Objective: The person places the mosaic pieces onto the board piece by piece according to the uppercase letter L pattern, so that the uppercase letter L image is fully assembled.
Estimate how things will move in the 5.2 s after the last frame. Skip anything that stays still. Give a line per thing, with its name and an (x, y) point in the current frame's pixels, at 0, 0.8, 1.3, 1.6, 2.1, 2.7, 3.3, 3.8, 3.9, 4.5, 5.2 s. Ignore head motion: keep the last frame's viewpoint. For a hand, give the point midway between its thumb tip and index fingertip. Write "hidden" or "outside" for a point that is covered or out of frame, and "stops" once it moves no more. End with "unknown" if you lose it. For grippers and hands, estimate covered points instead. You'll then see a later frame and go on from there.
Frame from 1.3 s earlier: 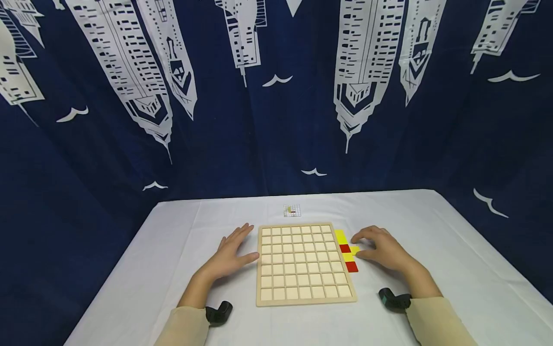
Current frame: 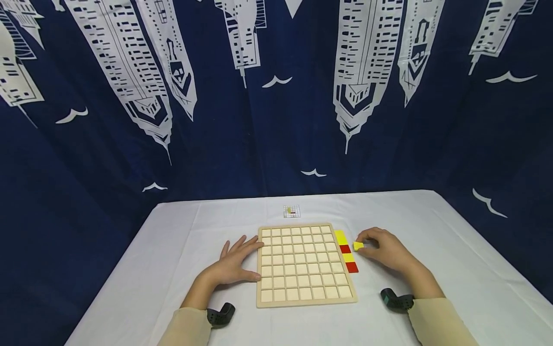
yellow square tile: (359, 246) (338, 236) (315, 232) (306, 232) (294, 236) (288, 238) stops
right hand: (363, 248) (344, 237) (321, 234) (312, 233) (299, 237) (294, 239) (293, 240) (294, 239) (294, 239) (301, 235) (331, 226)

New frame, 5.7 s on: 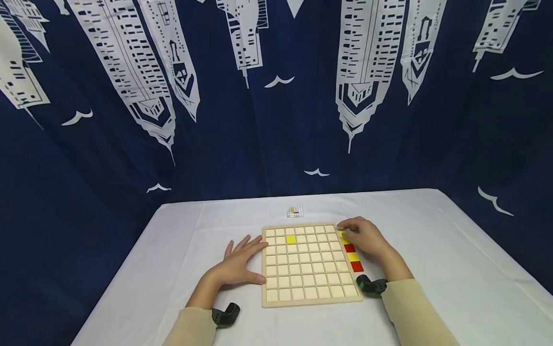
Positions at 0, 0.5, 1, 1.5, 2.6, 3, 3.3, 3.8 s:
yellow square tile: (344, 234) (345, 234) (348, 233) (347, 230) (321, 234) (308, 241) (302, 244) (297, 247)
right hand: (347, 230) (353, 233) (356, 232) (354, 230) (327, 234) (315, 241) (309, 244) (305, 247)

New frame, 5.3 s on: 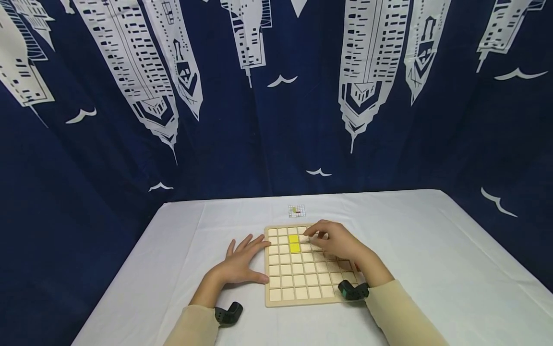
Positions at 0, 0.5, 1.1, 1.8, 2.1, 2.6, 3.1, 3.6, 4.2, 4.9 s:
yellow square tile: (350, 240) (350, 240) (350, 240) (350, 239) (350, 239) (350, 238) (346, 238) (338, 239) (324, 240) (311, 248)
right hand: (315, 239) (346, 225) (357, 236) (356, 239) (356, 240) (356, 239) (352, 238) (343, 238) (330, 240) (317, 249)

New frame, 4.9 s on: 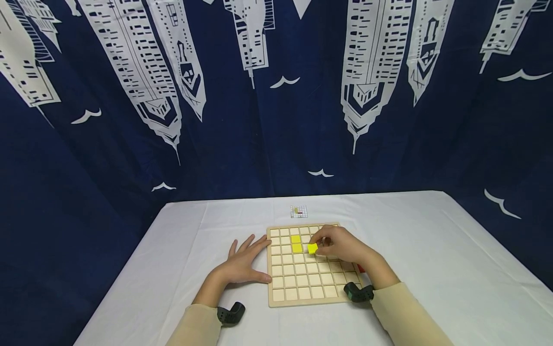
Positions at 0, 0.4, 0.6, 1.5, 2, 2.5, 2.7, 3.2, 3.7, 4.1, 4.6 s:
yellow square tile: (313, 249) (306, 255) (303, 256) (299, 258) stops
right hand: (319, 249) (312, 256) (310, 257) (308, 258) (308, 260) (310, 258) (315, 250) (349, 246) (362, 250) (364, 255) (369, 257)

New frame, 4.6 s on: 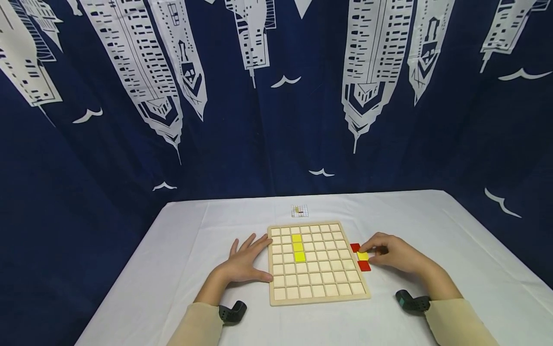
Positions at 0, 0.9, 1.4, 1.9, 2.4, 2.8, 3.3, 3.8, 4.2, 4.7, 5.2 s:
yellow square tile: (363, 256) (362, 253) (360, 251) (350, 248) (332, 252) (321, 260) (312, 266) (308, 266) (305, 267) stops
right hand: (369, 256) (369, 253) (367, 251) (358, 250) (342, 252) (329, 261) (320, 267) (316, 269) (314, 269) (312, 270) (314, 274)

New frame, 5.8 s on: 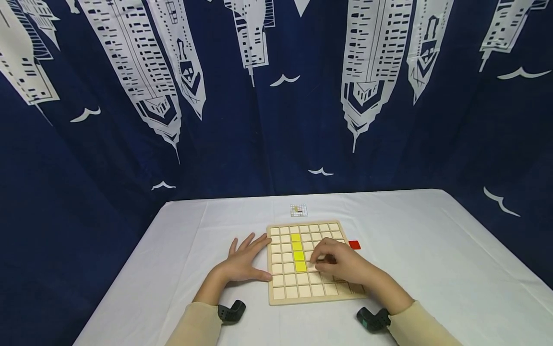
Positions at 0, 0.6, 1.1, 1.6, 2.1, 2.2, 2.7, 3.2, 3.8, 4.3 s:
red square tile: (354, 245) (354, 245) (354, 245) (354, 245) (354, 245) (354, 245) (354, 245) (347, 245) (334, 249) (324, 256)
right hand: (319, 266) (338, 244) (354, 240) (357, 245) (359, 246) (359, 246) (359, 246) (352, 245) (340, 250) (329, 259)

